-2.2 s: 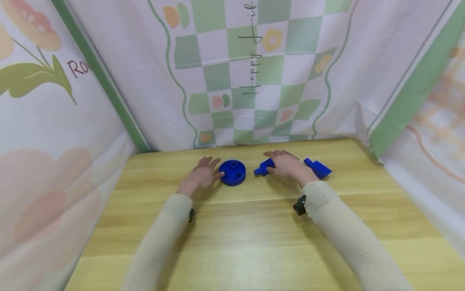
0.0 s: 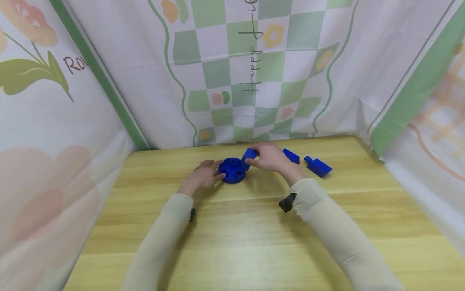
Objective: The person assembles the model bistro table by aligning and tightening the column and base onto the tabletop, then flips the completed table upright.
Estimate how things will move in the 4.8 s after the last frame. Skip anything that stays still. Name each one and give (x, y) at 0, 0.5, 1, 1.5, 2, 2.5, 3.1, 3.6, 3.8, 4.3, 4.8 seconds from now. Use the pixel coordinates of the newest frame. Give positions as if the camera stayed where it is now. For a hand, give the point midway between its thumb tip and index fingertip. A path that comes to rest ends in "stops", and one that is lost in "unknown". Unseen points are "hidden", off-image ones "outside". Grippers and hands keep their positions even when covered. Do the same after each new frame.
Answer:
blue table leg: (248, 158) (243, 160) (242, 162) (242, 164) (240, 166) (237, 166) (236, 165) (237, 163) (240, 162) (242, 163) (242, 166)
right hand: (257, 156) (251, 159) (247, 160) (250, 165) (249, 168) (244, 166) (245, 166) (243, 162) (247, 163) stops

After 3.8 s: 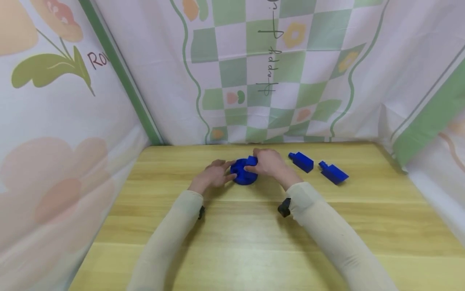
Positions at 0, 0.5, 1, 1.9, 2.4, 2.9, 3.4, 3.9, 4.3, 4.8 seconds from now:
blue table leg: (251, 163) (253, 164) (253, 167) (254, 168) (251, 169) (248, 170) (241, 172) (239, 171) (235, 168) (235, 167)
right hand: (259, 164) (260, 165) (260, 167) (263, 168) (272, 161) (276, 160) (278, 160) (278, 160) (283, 158) (293, 153)

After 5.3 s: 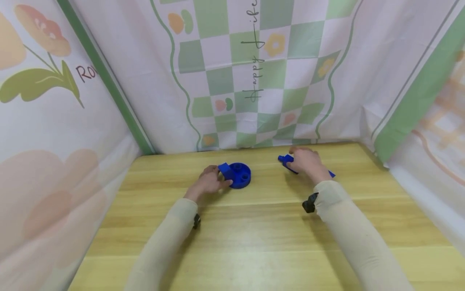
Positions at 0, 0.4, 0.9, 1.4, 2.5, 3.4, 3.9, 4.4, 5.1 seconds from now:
blue table leg: (289, 162) (289, 162) (287, 160) (284, 156) (269, 153) (254, 164) (251, 167) (248, 170) (243, 171)
right hand: (298, 157) (306, 166) (303, 164) (296, 156) (277, 150) (260, 164) (257, 167) (255, 170) (252, 172)

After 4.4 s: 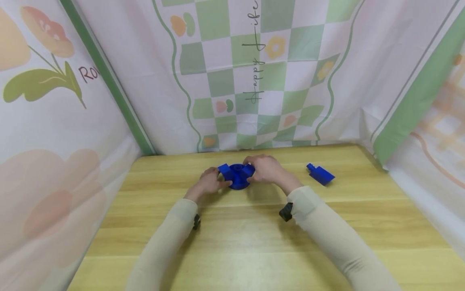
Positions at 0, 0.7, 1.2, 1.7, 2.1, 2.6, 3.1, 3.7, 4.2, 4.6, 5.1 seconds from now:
right hand: (255, 171) (252, 173) (252, 171) (251, 166) (255, 166) (254, 169) (257, 172) (257, 172) (267, 167) (276, 164) (286, 161)

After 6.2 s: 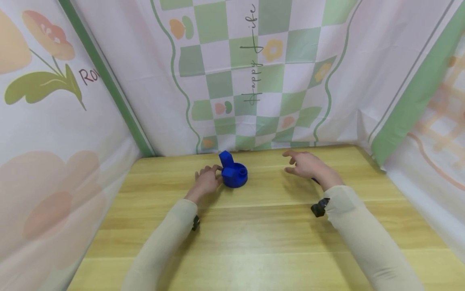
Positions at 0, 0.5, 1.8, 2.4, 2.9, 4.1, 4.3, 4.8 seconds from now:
blue table leg: (320, 176) (320, 176) (315, 174) (314, 172) (310, 166) (281, 161) (276, 161) (263, 162)
right hand: (294, 162) (296, 163) (329, 175) (333, 179) (322, 165) (292, 161) (287, 161) (273, 160)

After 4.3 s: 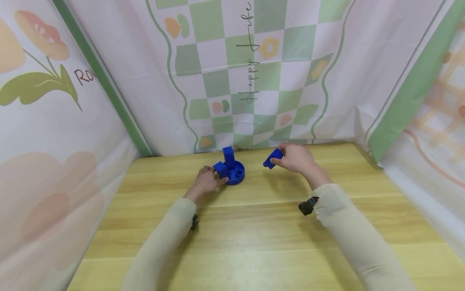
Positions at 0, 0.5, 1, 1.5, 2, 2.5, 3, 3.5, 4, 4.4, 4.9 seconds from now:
blue table leg: (273, 158) (260, 158) (250, 162) (244, 162) (241, 160) (241, 161) (243, 163) (238, 166) (236, 164) stops
right hand: (285, 159) (271, 158) (260, 163) (253, 163) (248, 157) (249, 158) (252, 163) (250, 166) (243, 164) (246, 164) (247, 159)

